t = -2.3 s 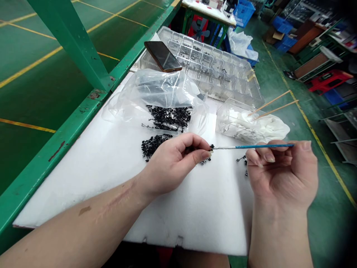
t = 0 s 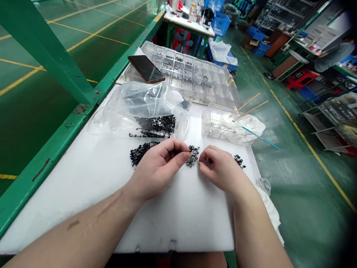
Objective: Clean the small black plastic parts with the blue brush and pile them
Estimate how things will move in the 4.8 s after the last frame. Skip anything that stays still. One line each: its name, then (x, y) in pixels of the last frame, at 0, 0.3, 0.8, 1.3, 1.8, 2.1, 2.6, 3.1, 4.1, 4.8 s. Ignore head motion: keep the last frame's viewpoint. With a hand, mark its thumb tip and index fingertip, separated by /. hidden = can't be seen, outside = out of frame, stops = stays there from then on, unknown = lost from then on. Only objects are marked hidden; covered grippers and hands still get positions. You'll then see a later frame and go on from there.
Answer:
small black plastic stem: (190, 152) (193, 154) (197, 157) (198, 158) (199, 160) (200, 161) (200, 163) (201, 166) hidden hidden
tiny dark metallic ring: hidden (204, 157) (206, 158) (208, 159) (207, 160) (203, 160) (202, 163) (207, 167) hidden hidden
left hand: (192, 152)/(188, 155) (194, 155)/(190, 158) (196, 160)/(194, 164) (197, 161)/(195, 165) (198, 164)/(196, 167) (197, 165)/(197, 169) (195, 164)/(199, 168) (199, 169)/(197, 170) (191, 158)/(189, 161) (191, 158)/(189, 162)
right hand: (202, 163)/(203, 166) (205, 158)/(206, 158) (210, 168)/(212, 164) (212, 162)/(212, 156) (205, 165)/(209, 159) (202, 165)/(204, 158) (199, 167)/(199, 158) (203, 171)/(208, 168) (259, 143)/(270, 139) (285, 139)/(284, 144)

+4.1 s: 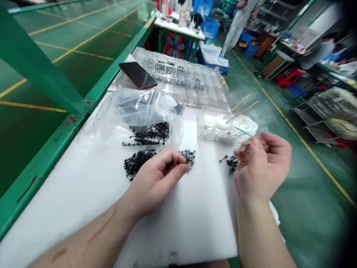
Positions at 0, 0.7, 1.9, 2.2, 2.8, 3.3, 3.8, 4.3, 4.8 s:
thin blue brush: (249, 135) (260, 132) (221, 148) (219, 148) (216, 149) (213, 150) (212, 152) (263, 131) (271, 138)
small black plastic stem: hidden (188, 163) (185, 155) (186, 155) (185, 155) (185, 155) (186, 154) (183, 160) (183, 158)
left hand: (186, 164)/(185, 167) (186, 163)/(185, 168) (185, 161)/(184, 162) (184, 161)/(184, 162) (184, 161)/(184, 162) (185, 161)/(184, 162) (185, 161)/(184, 161) (182, 161)/(182, 163) (182, 159)/(180, 161)
right hand: (252, 144)/(263, 140) (278, 138)/(277, 142) (255, 141)/(252, 140) (253, 142)/(251, 140) (252, 142)/(250, 139) (252, 143)/(250, 140) (253, 143)/(251, 141) (281, 137)/(278, 143) unknown

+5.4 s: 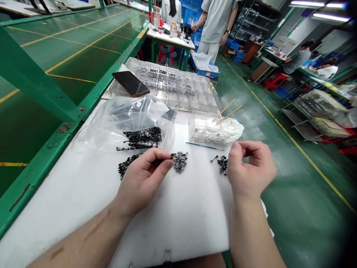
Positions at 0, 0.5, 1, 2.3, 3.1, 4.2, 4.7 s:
thin blue brush: (205, 147) (209, 147) hidden (237, 135) stops
small black plastic stem: (172, 158) (167, 156) (169, 155) (174, 160) (182, 163) (183, 169) hidden
left hand: (171, 160)/(170, 163) (169, 159)/(164, 158) (170, 160)/(165, 159) (172, 159)/(172, 162) (179, 166)/(179, 169) (181, 170)/(181, 170) (181, 163)/(175, 169)
right hand: (236, 145)/(235, 147) (188, 148)/(183, 150) (214, 141)/(206, 145) (190, 166)/(188, 167) (186, 165)/(188, 163) (186, 172)/(186, 170) (170, 178)/(173, 180)

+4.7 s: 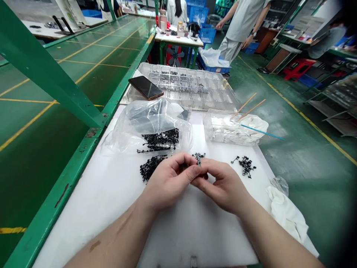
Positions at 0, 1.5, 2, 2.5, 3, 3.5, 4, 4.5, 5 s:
thin blue brush: (263, 132) (263, 132) (263, 132) (277, 121) (241, 149) (240, 152) (241, 150) (243, 149) (252, 147)
small black plastic stem: hidden hidden hidden (201, 167) (195, 159) stops
left hand: (205, 163)/(198, 170) (219, 188)/(205, 181) (212, 175)/(204, 175) (206, 170)/(208, 175) (199, 162)/(203, 172) stops
right hand: (192, 179)/(195, 181) (257, 171)/(256, 166) (285, 134)/(278, 137) (301, 136)/(312, 133) (276, 147)/(280, 144) (276, 148)/(277, 145) (279, 146)/(277, 146) (283, 145)/(280, 145) (295, 141)/(288, 143)

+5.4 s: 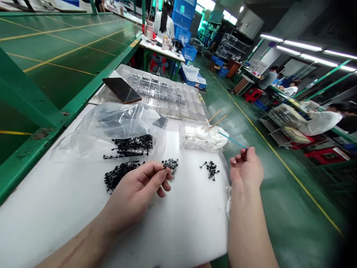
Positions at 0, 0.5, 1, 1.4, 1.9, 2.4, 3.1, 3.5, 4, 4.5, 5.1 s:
thin blue brush: (233, 141) (223, 144) (223, 144) (223, 144) (223, 144) (223, 144) (223, 144) (223, 144) (223, 144) (226, 142) (212, 152)
small black plastic stem: (166, 167) (166, 168) (167, 166) (171, 170) (174, 173) (174, 174) (165, 173) (162, 171) hidden hidden hidden
tiny dark metallic ring: hidden hidden hidden (181, 170) (176, 172) (175, 174) (166, 174) hidden hidden hidden hidden
left hand: (169, 168)/(171, 179) (168, 168)/(170, 178) (167, 168)/(168, 175) (170, 173)/(174, 175) (173, 178)/(176, 184) (169, 177)/(176, 179) (172, 175)/(166, 177) (168, 174)/(167, 173) (167, 169)/(163, 174) (169, 172)/(164, 178) (167, 169)/(163, 174)
right hand: (251, 144)/(247, 151) (244, 147)/(249, 147) (175, 179)/(175, 182) (182, 172)/(183, 168) (176, 173)/(176, 170) (174, 177)/(171, 172) (168, 185)/(168, 182) (166, 185)/(166, 182) (230, 151)/(236, 148) (240, 144)/(239, 151) (237, 150)/(235, 149)

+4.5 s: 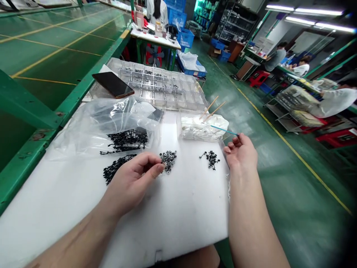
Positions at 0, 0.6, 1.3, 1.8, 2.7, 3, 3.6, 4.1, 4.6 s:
thin blue brush: (225, 130) (208, 141) (198, 146) (198, 146) (197, 147) (221, 128) stops
small black plastic stem: hidden hidden (159, 158) (159, 158) (160, 158) (159, 160) (158, 157) (158, 157) (166, 163)
left hand: (163, 164)/(160, 169) (160, 160)/(157, 165) (160, 161)/(158, 167) (160, 162)/(158, 168) (160, 162)/(159, 166) (157, 161)/(156, 166) (158, 158)/(156, 164) (158, 158)/(157, 163) (166, 167)/(165, 172)
right hand: (240, 131)/(239, 138) (233, 136)/(232, 135) (219, 138)/(218, 139) (221, 137)/(220, 138) (223, 137)/(222, 139) (241, 129)/(240, 134) (232, 131)/(239, 130) (174, 172)/(172, 174) (174, 166)/(175, 163)

